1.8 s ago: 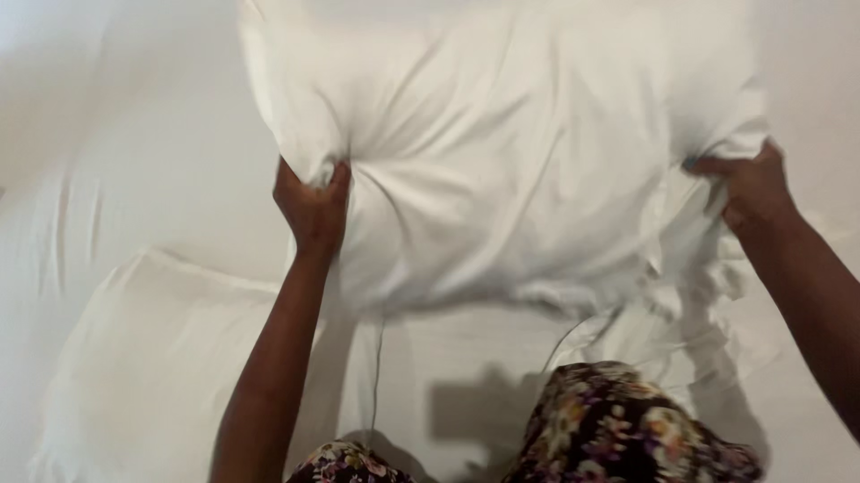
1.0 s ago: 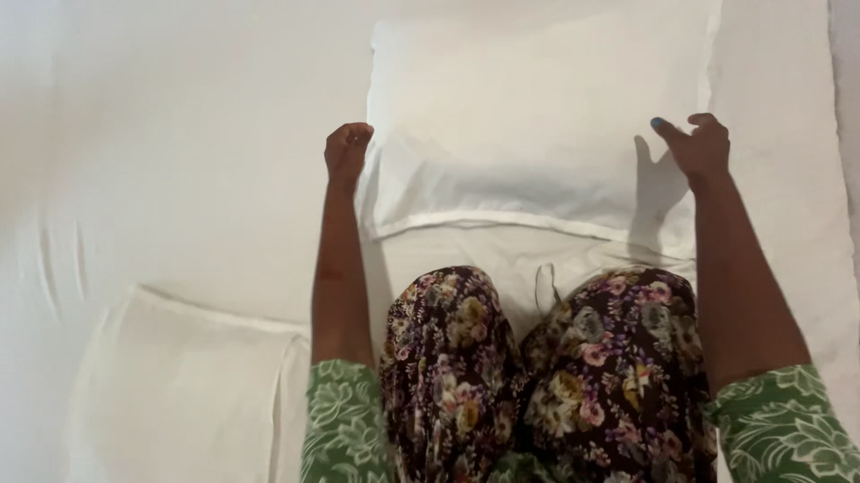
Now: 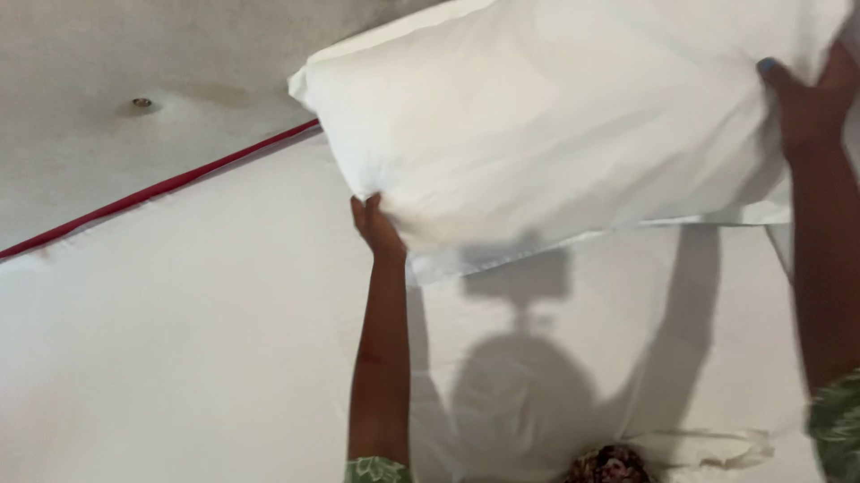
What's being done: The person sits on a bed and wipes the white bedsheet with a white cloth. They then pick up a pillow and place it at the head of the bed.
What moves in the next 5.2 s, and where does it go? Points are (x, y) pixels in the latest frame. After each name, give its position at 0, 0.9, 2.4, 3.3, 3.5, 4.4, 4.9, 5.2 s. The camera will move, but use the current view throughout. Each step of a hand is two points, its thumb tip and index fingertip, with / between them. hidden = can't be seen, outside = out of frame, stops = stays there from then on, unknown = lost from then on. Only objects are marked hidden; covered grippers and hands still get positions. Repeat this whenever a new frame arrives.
white pillow with flanged edge: (571, 114) (633, 348) stops
white pillow: hidden hidden outside outside outside (435, 416) (457, 397) (483, 378)
left hand: (376, 196)/(369, 187) (511, 286)/(490, 246) outside outside outside outside (297, 479)/outside (300, 436)/(292, 437)
right hand: (757, 84)/(808, 45) (604, 209)/(627, 167) outside outside (543, 452)/(520, 464) (598, 338)/(569, 350) (564, 380)/(567, 374) (617, 391)/(618, 373)

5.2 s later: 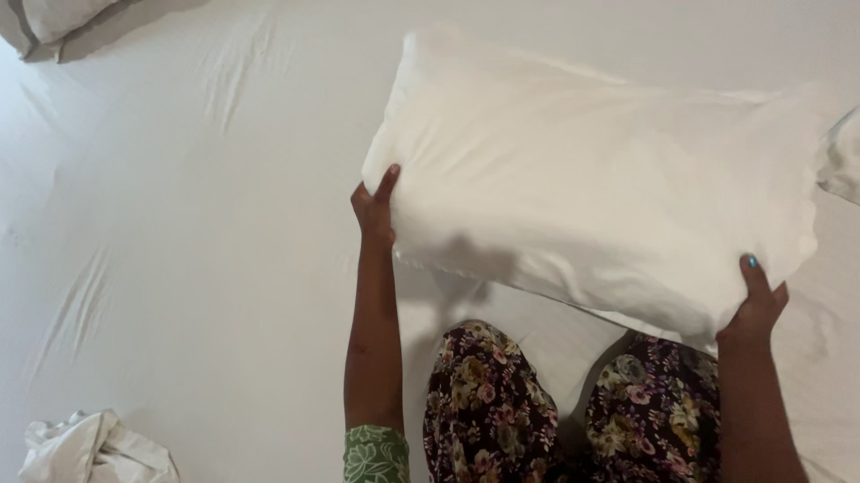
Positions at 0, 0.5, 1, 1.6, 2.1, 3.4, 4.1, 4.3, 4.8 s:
white pillow: (591, 188) (579, 182) (605, 162) (662, 169) (745, 89) (777, 87) (666, 91) stops
left hand: (396, 169)/(390, 172) (445, 227)/(407, 243) (504, 222)/(467, 237) (512, 233)/(491, 218) (611, 83)/(569, 58) (622, 142)/(578, 135) (596, 295)/(587, 268) (531, 322)/(531, 299) (418, 388)/(408, 367)
right hand: (743, 261)/(756, 247) (737, 251)/(777, 268) (716, 233)/(731, 243) (768, 275)/(790, 244) (826, 201)/(841, 202) (842, 241)/(850, 231) (684, 335)/(709, 307) (764, 440)/(781, 400) outside

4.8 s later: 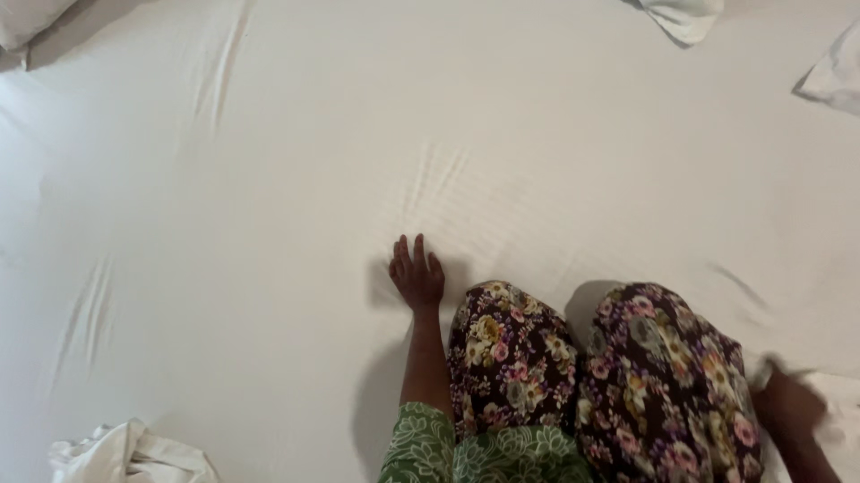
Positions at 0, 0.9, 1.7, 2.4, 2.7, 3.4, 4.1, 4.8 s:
crumpled white cloth: (830, 409) (394, 257) (378, 219) (360, 360) (451, 137) (370, 136) (293, 297) (489, 152)
left hand: (430, 254)/(418, 235) (450, 264)/(442, 251) (449, 251)/(437, 233) (438, 249)/(426, 228) (456, 239)/(446, 224) (444, 236)/(432, 217) (443, 230)/(430, 213) (436, 237)/(426, 222)
right hand: (751, 366)/(768, 351) (410, 303)/(389, 243) (371, 269)/(372, 249) (393, 324)/(374, 293) (453, 191)/(466, 145) (357, 155)/(364, 128) (308, 328)/(287, 317) (486, 166)/(496, 140)

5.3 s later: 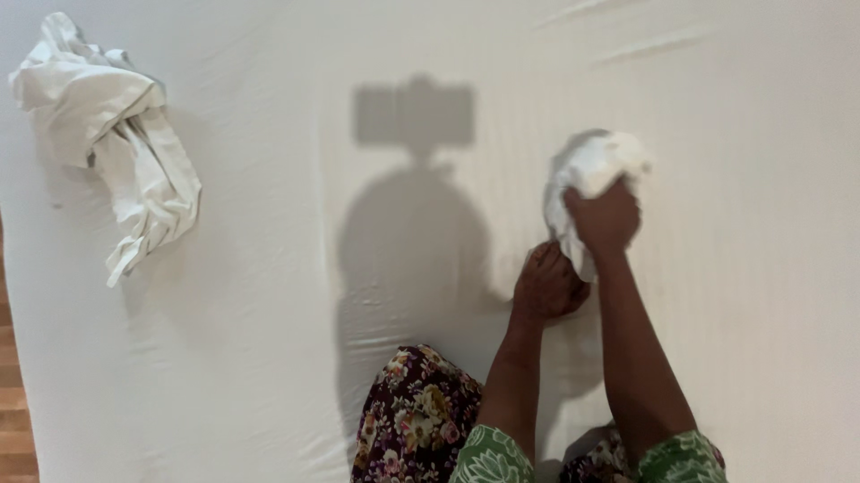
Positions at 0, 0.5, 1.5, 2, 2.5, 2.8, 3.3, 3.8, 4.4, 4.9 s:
crumpled white cloth: (595, 177) (505, 282) (703, 223) (604, 197) (523, 241) (548, 225) (553, 125) (559, 126) (547, 115) (551, 108)
left hand: (583, 283)/(569, 281) (579, 280)/(576, 257) (562, 286)/(559, 253) (567, 295)/(562, 264) (563, 313)/(562, 291) (577, 339)/(578, 319) (576, 325)/(580, 309) (410, 96)/(384, 59) (356, 62)/(327, 52) (360, 57)/(333, 48)
right hand: (566, 191)/(621, 175) (541, 285)/(566, 262) (669, 245)/(711, 251) (533, 204)/(574, 186) (495, 291)/(513, 249) (512, 234)/(554, 223) (514, 126)/(540, 114) (521, 118)/(550, 111) (507, 107)/(536, 109) (502, 105)/(532, 112)

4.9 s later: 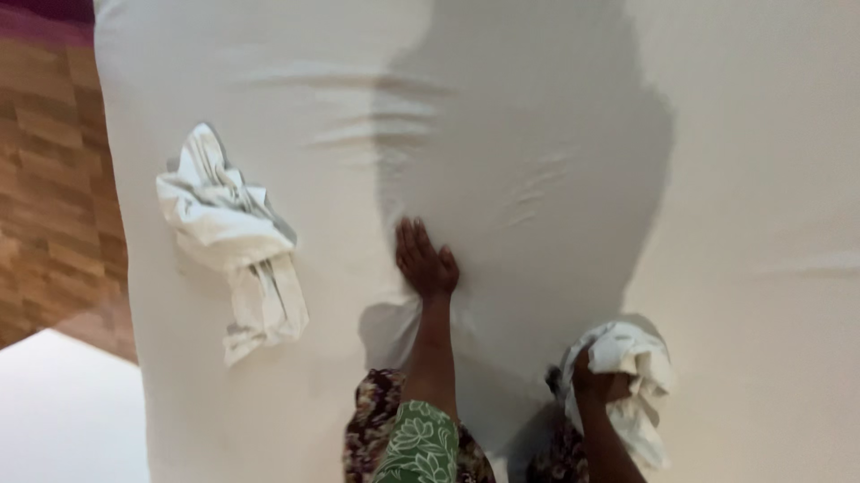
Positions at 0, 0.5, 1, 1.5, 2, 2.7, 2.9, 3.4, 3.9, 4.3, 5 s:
crumpled white cloth: (629, 376) (641, 367) (614, 334) (644, 338) (477, 229) (576, 218) (499, 197) (440, 294) (497, 313) (481, 280) (447, 279)
left hand: (443, 244)/(416, 220) (447, 242)/(421, 220) (462, 223)/(430, 202) (463, 269)/(462, 242) (410, 208)/(418, 198) (420, 212)/(420, 200) (413, 206)/(419, 196) (361, 181)/(374, 175) (364, 184)/(378, 182) (364, 190)/(377, 184) (394, 196)/(399, 188)
right hand: (581, 337)/(613, 347) (610, 328)/(641, 344) (562, 285)/(591, 308) (608, 329)/(634, 340) (419, 225)/(443, 213) (530, 204)/(592, 201) (446, 181)/(481, 167) (418, 280)/(440, 264) (466, 290)/(497, 292) (449, 280)/(483, 276) (419, 277)/(449, 247)

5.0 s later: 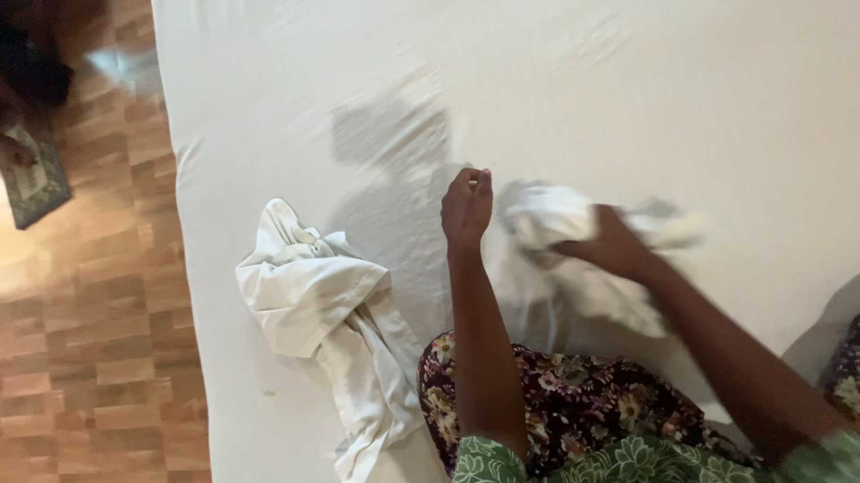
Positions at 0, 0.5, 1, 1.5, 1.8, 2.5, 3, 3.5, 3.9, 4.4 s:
crumpled white cloth: (580, 241) (693, 180) (533, 274) (695, 263) (704, 236) (722, 207) (566, 160) (767, 117) (466, 167) (591, 145)
left hand: (482, 176)/(478, 180) (484, 181)/(480, 186) (443, 171)/(448, 170) (639, 232)/(624, 168) (706, 306)/(772, 263) (725, 252)/(730, 213) (572, 174)/(585, 138) (770, 133)/(785, 105) (463, 185)/(465, 155) (592, 167)/(615, 133)
right hand: (552, 250)/(558, 218) (634, 175)/(653, 167) (475, 313)/(486, 280) (711, 245)/(715, 242) (712, 256)/(696, 236) (661, 246)/(673, 238) (671, 238)/(681, 234) (698, 229)/(709, 225) (694, 227)/(707, 223) (705, 229)/(716, 218)

